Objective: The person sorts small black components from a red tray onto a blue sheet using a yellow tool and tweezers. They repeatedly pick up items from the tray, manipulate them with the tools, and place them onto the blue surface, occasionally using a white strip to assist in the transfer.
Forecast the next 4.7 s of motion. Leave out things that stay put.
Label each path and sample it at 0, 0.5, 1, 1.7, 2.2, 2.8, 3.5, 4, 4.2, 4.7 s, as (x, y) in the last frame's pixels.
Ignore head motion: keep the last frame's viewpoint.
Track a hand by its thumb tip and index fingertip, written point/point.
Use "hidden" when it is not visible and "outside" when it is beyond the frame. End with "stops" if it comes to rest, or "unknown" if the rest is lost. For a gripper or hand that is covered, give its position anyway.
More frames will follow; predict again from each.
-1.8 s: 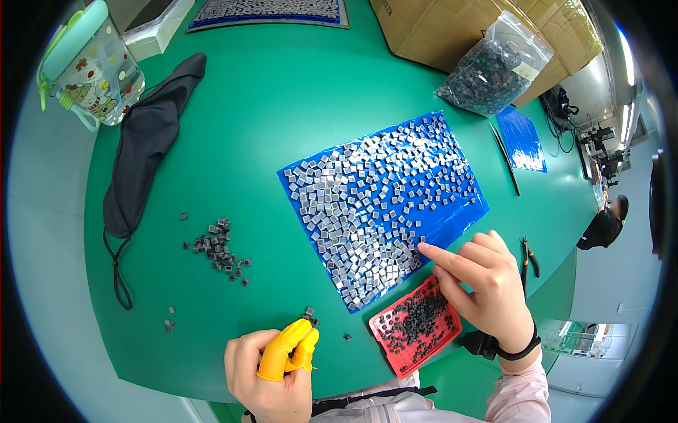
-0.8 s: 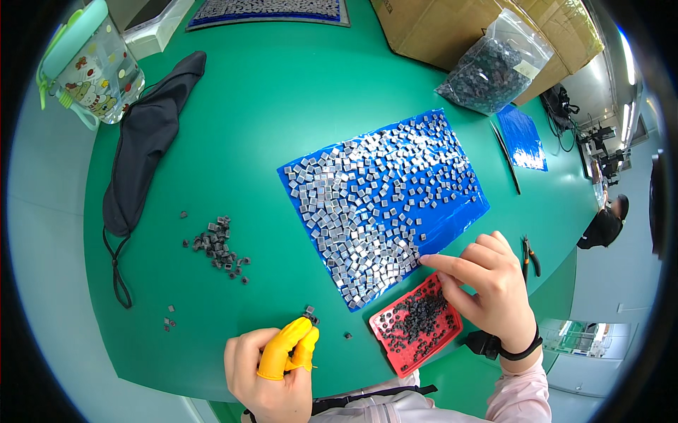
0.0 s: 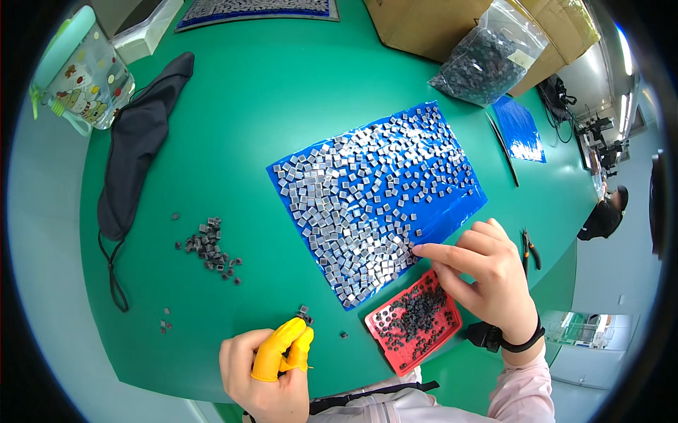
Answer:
black and orange cutting pliers: (529, 249) (529, 249) (529, 249) (529, 249) (529, 249) (525, 338) outside (389, 411) (392, 396) (439, 366)
left hand: (310, 335)/(298, 325) (311, 335)/(297, 325) (305, 336)/(294, 326) (288, 351)/(273, 346) (322, 378)/(312, 368) (369, 406)/(366, 389) outside/(363, 419) (328, 398)/(320, 378) (328, 391)/(311, 366) (377, 370)/(357, 344)
right hand: (440, 267)/(425, 250) (438, 265)/(423, 243) (436, 268)/(423, 246) (536, 251)/(548, 224) (513, 271)/(531, 245) (504, 353)/(530, 329) outside/(439, 421) (379, 412)/(397, 390) (382, 407)/(393, 374) (428, 375)/(445, 339)

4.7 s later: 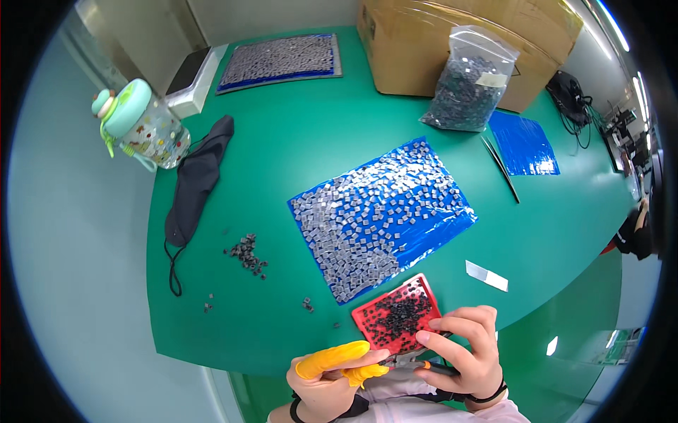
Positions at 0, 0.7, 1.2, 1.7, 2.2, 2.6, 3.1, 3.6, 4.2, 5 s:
black and orange cutting pliers: (416, 363) (427, 352) (430, 355) (427, 359) (427, 358) (427, 358) (427, 356) (427, 357) (437, 359) (533, 252)
left hand: (365, 360)/(350, 334) (390, 357)/(394, 341) (401, 361)/(401, 358) (391, 366)/(396, 355) (395, 367)/(399, 356) (388, 365)/(395, 357) (384, 367)/(379, 359) (395, 357)/(387, 351) (377, 362)/(370, 360) (384, 362)/(359, 353)
right hand: (410, 372)/(420, 338) (420, 364)/(425, 334) (423, 369)/(429, 337) (419, 375)/(427, 342) (420, 371)/(429, 340) (418, 373)/(428, 343) (419, 371)/(429, 338) (421, 370)/(431, 339) (423, 378)/(436, 339) (530, 261)/(539, 244)

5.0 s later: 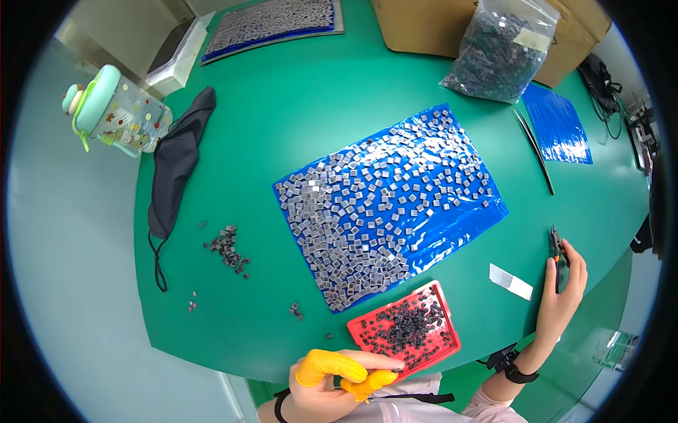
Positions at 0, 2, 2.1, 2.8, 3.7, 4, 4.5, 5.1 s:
left hand: (380, 377)/(351, 369) (313, 336)/(303, 328) (316, 336)/(304, 329) unknown
right hand: (556, 263)/(567, 244) (427, 257)/(415, 244) (428, 259)/(416, 245) (437, 260)/(420, 247) (433, 250)/(430, 242) (430, 249)/(427, 241) (462, 251)/(462, 228) (547, 287)/(569, 256)

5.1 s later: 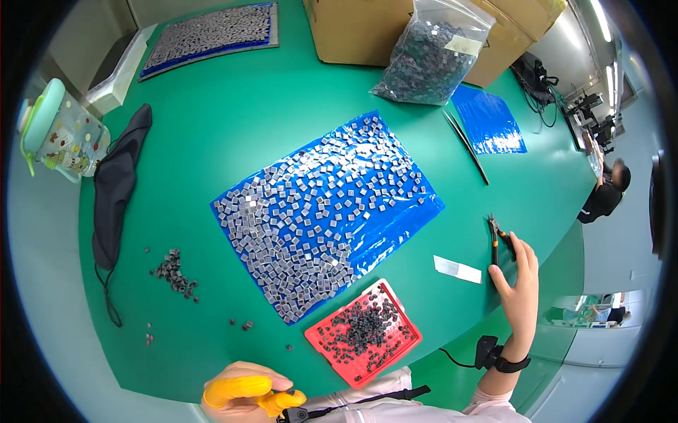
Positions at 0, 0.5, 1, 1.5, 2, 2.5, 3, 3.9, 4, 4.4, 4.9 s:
black and orange cutting pliers: (497, 235) (432, 356) (396, 372) (399, 373) (391, 382) (390, 389) (387, 387) (382, 387) (380, 387) (394, 361) (410, 348)
small black square component: (290, 391) (354, 382) (359, 385) (364, 386) (358, 397) (354, 404) (353, 402) (356, 398) (354, 398) hidden hidden
left hand: (293, 390)/(263, 373) (336, 392)/(301, 364) (338, 390)/(307, 364) (341, 394)/(323, 368) (357, 395)/(352, 385) (341, 405)/(343, 402) (351, 405)/(339, 390) (343, 400)/(331, 387) (344, 400)/(332, 388) (288, 370)/(275, 355) (241, 344)/(233, 334)
right hand: (497, 269)/(514, 237) (433, 362)/(440, 326) (397, 383)/(402, 341) (398, 383)/(408, 345) (393, 389)/(395, 356) (392, 395)/(392, 364) (391, 392)/(393, 360) (385, 393)/(393, 358) (383, 394)/(391, 359) (396, 372)/(406, 333) (408, 360)/(421, 321)

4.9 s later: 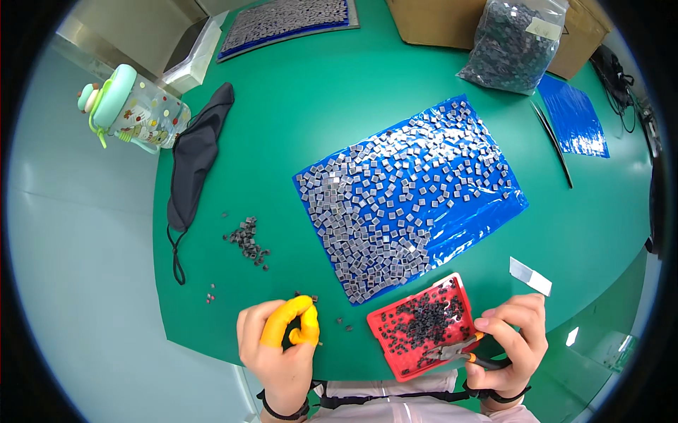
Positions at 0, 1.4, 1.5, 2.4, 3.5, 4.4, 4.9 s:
black and orange cutting pliers: (464, 350) (426, 375) (428, 376) (423, 384) (427, 383) (445, 379) (477, 327)
left hand: (301, 316)/(296, 306) (356, 376)/(348, 358) (358, 377)/(352, 359) (372, 387)/(377, 373) (382, 381)/(376, 370) (363, 379)/(363, 369) (368, 369)/(367, 360)
right hand: (458, 362)/(482, 324) (420, 384)/(440, 342) (421, 384)/(443, 345) (411, 394)/(435, 357) (420, 389)/(439, 354) (438, 389)/(462, 343) (483, 343)/(493, 304)

